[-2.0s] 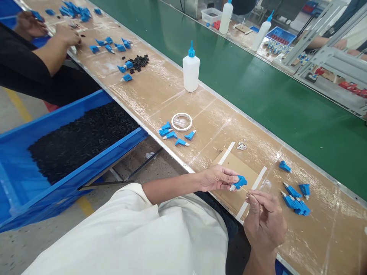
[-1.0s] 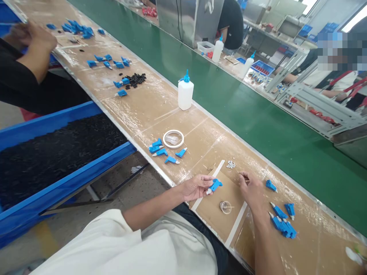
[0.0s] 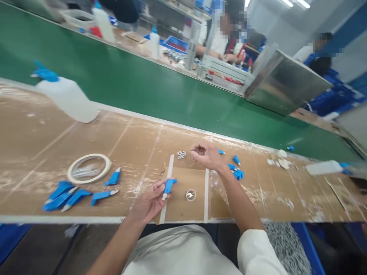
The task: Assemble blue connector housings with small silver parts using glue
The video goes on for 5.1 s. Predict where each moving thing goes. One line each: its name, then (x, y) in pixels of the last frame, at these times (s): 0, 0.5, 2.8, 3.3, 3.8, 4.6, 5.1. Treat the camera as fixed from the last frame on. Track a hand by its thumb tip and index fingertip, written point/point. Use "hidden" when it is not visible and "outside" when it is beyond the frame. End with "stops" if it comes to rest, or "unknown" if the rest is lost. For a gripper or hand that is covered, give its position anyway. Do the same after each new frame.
blue connector housing: (169, 186) (178, 192) (232, 193) (234, 158) (226, 152) stops
small silver part: (193, 150) (202, 202) hidden (243, 164) (236, 160) (231, 161) (229, 162)
left hand: (169, 188)/(171, 182) (179, 188)/(186, 180) (223, 176)/(221, 163) (236, 153)/(239, 145) (235, 153)/(240, 144) (233, 156)/(236, 144) (230, 157)/(235, 148)
right hand: (192, 153)/(191, 153) (203, 199)/(203, 200) unknown

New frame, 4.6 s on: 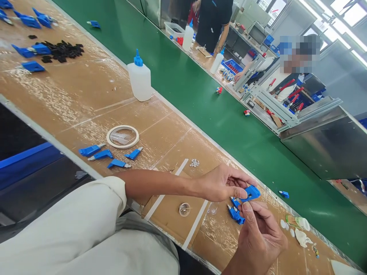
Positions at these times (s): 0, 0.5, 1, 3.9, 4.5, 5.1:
blue connector housing: (251, 193) (245, 194) (247, 195) (191, 106) stops
blue connector housing: (284, 194) (284, 194) (284, 194) (259, 197) (234, 212) (217, 178)
left hand: (250, 199)/(258, 186) (245, 197)/(254, 189) (249, 199)/(254, 189) (271, 211)/(270, 209) (251, 233)/(235, 223) (218, 180)/(219, 180)
right hand: (244, 204)/(247, 205) (241, 203)/(242, 205) (243, 203)/(244, 200) (263, 269)/(259, 259) (240, 227)/(239, 212) (199, 212)/(201, 205)

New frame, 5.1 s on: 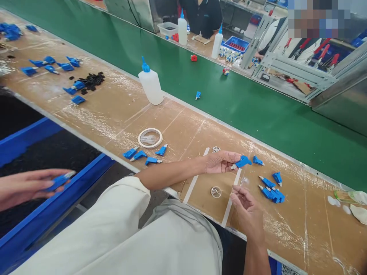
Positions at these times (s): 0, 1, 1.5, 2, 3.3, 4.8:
blue connector housing: (243, 161) (237, 159) (236, 155) (236, 155) (234, 162) (229, 181)
thin glue applicator stick: (218, 192) (218, 189) (217, 187) (215, 186) hidden (239, 189)
left hand: (244, 160)/(245, 161) (235, 159)/(240, 157) (233, 155)/(235, 153) (233, 156)/(235, 154) (232, 159)/(237, 158) (229, 181)/(231, 180)
right hand: (232, 193)/(232, 188) (220, 186)/(219, 187) unknown

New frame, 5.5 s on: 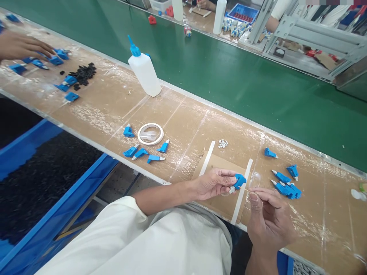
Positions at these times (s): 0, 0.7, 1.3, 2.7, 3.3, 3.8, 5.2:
blue connector housing: (239, 181) (237, 181) (227, 169) (205, 145) (206, 147) (222, 154) (222, 160)
thin glue applicator stick: (249, 190) (256, 194) (228, 191) stops
small silver part: hidden hidden hidden (227, 141) (236, 136) (249, 168) (232, 173)
left hand: (238, 182)/(240, 181) (236, 182)/(240, 181) (225, 170)/(230, 169) (210, 152)/(217, 149) (210, 151)/(214, 146) (224, 156)/(229, 153) (229, 167)/(233, 158)
right hand: (251, 194)/(254, 196) (267, 197)/(270, 202) (234, 189)/(237, 184) (232, 141)/(230, 146) (234, 138)/(234, 141) (249, 166)/(246, 170) (232, 172)/(233, 175)

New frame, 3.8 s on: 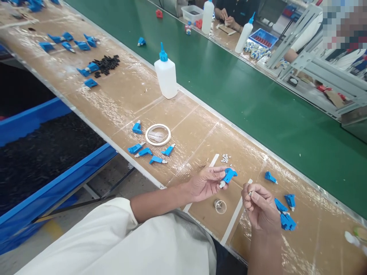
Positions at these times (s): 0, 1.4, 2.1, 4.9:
blue connector housing: (229, 176) (224, 180) (223, 185) (270, 125)
small silver part: (251, 193) (232, 194) (231, 197) hidden
left hand: (227, 174)/(232, 172) (231, 188)/(235, 178) (233, 192)/(237, 183) (233, 165)/(241, 162)
right hand: (252, 192)/(247, 194) (233, 193)/(232, 196) (231, 196)/(233, 199) (258, 246)/(252, 245)

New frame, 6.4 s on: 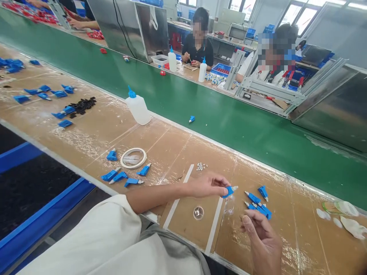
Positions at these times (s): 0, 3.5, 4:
blue connector housing: (228, 191) (187, 176) (211, 173)
left hand: (231, 194)/(229, 192) (197, 180)/(204, 182) (212, 172)/(211, 172)
right hand: (243, 216)/(242, 214) (244, 231)/(248, 224) (219, 215)/(219, 210)

